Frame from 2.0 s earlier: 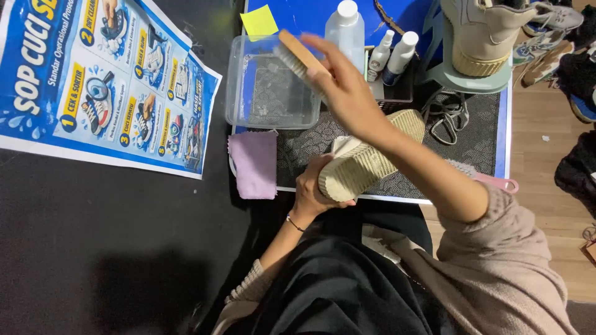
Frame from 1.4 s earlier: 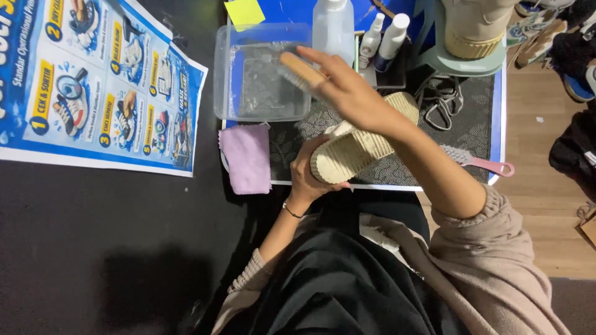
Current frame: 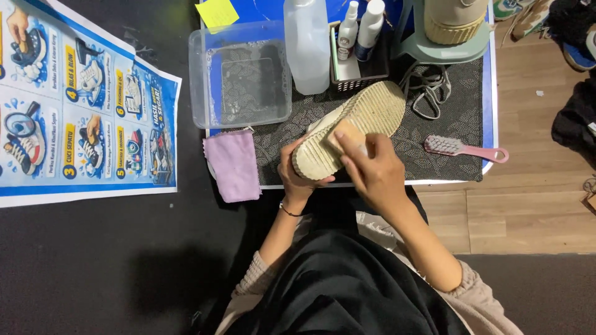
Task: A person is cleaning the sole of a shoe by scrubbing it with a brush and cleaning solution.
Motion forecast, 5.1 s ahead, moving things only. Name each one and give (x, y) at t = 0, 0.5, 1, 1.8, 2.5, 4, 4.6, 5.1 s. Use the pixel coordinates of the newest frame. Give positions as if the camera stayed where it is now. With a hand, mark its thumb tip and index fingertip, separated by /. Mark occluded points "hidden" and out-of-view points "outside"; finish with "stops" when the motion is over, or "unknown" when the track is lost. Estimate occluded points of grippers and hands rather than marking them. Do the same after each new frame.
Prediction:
wooden scrub brush: (350, 140) (376, 118) (391, 113) (369, 113) (380, 99) (341, 140) (339, 145) (337, 133)
right hand: (344, 158)/(340, 137) (370, 133)/(369, 115) (381, 127)/(387, 110) (361, 130)/(359, 110) (370, 111)/(369, 94) (334, 154)/(331, 140) (335, 162)/(328, 147) (334, 149)/(325, 134)

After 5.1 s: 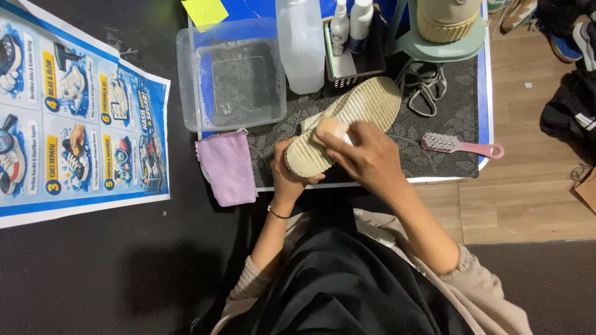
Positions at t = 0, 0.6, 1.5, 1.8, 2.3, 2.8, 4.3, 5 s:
wooden scrub brush: (334, 134) (332, 134) (318, 135) (333, 157) (325, 147) (350, 117) (345, 146) (343, 143)
right hand: (331, 150)/(322, 135) (328, 154)/(322, 138) (313, 153)/(303, 136) (332, 175)/(323, 160) (322, 166)/(313, 150) (337, 130)/(337, 108) (341, 163)/(334, 146) (338, 159)/(333, 144)

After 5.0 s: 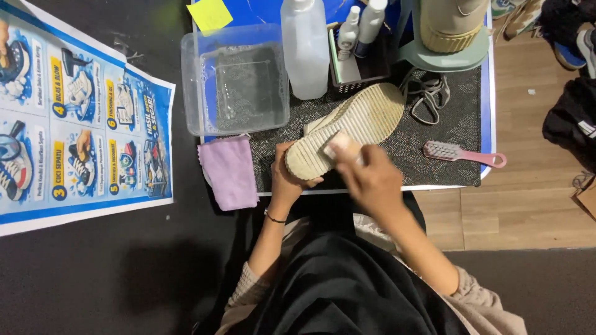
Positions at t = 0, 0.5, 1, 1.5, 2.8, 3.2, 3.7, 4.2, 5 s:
cream sneaker with ribbed sole: (345, 131) (345, 136) (344, 150) (339, 151) (338, 147) stops
wooden scrub brush: (346, 150) (397, 111) (400, 118) (371, 131) (366, 125) (384, 133) (403, 125) (351, 135) (365, 126)
left hand: (324, 179)/(295, 143) (330, 186)/(306, 138) (325, 197)/(301, 150) (322, 192)/(298, 149) (318, 188)/(293, 145) stops
right hand: (340, 166)/(335, 151) (384, 119)/(394, 112) (389, 123)/(391, 103) (359, 144)/(362, 128) (359, 137)/(367, 137) (379, 145)/(383, 142) (395, 126)/(394, 115) (341, 149)/(339, 131) (357, 134)/(358, 117)

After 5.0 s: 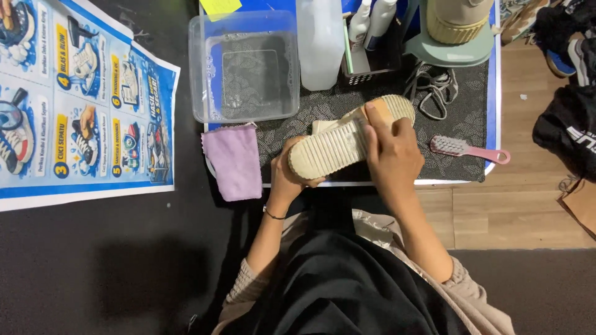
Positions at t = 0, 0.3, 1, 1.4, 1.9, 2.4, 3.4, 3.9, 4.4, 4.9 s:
wooden scrub brush: (378, 118) (365, 138) (385, 136) (393, 112) (370, 115) (364, 130) (383, 134) (403, 126) (361, 126) (362, 129)
right hand: (370, 126)/(370, 109) (358, 151)/(365, 145) (380, 150)/(378, 132) (378, 124)/(383, 118) (367, 130)/(376, 128) (353, 145)/(359, 141) (376, 146)/(387, 143) (396, 137)/(404, 138) (350, 141)/(346, 120) (353, 145)/(346, 128)

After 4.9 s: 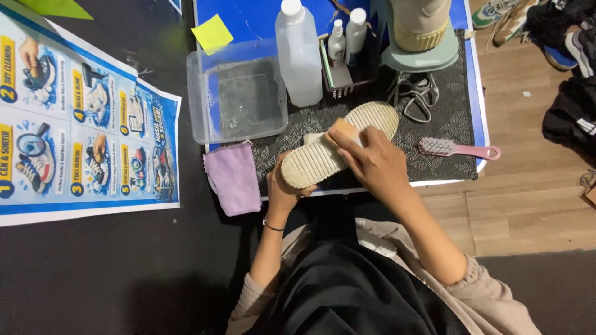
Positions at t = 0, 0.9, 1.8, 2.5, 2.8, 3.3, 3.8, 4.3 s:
wooden scrub brush: (346, 136) (347, 137) (362, 148) (346, 124) (362, 147) (357, 133) (343, 141) (360, 136)
right hand: (340, 152)/(332, 137) (343, 150)/(338, 138) (358, 164)/(354, 155) (340, 138)/(334, 123) (358, 164)/(352, 154) (353, 144)/(349, 136) (340, 154)/(337, 146) (363, 144)/(353, 132)

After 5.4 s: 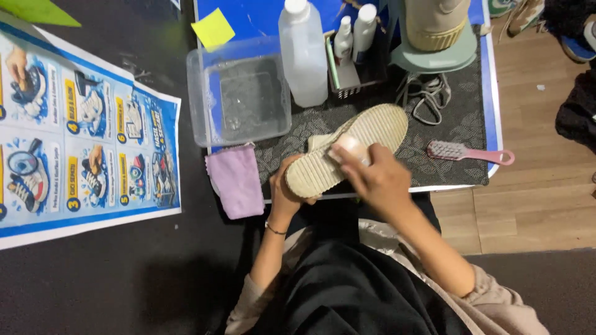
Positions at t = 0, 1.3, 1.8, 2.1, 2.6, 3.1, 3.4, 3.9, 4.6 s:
wooden scrub brush: (351, 152) (392, 124) (368, 111) (394, 146) (357, 150) (347, 149) (346, 146) (328, 159) (330, 153)
left hand: (328, 194)/(301, 156) (320, 179)/(292, 152) (321, 190)/(295, 154) (320, 183)/(295, 153) (310, 180)/(292, 145) (316, 186)/(296, 151) (313, 182)/(296, 150) (313, 172)/(289, 145) (316, 181)/(291, 145)
right hand: (345, 167)/(338, 151) (385, 141)/(380, 116) (362, 126)/(358, 102) (392, 161)/(381, 144) (357, 166)/(347, 151) (343, 153)/(342, 153) (342, 153)/(348, 153) (324, 164)/(332, 166) (326, 158)/(324, 155)

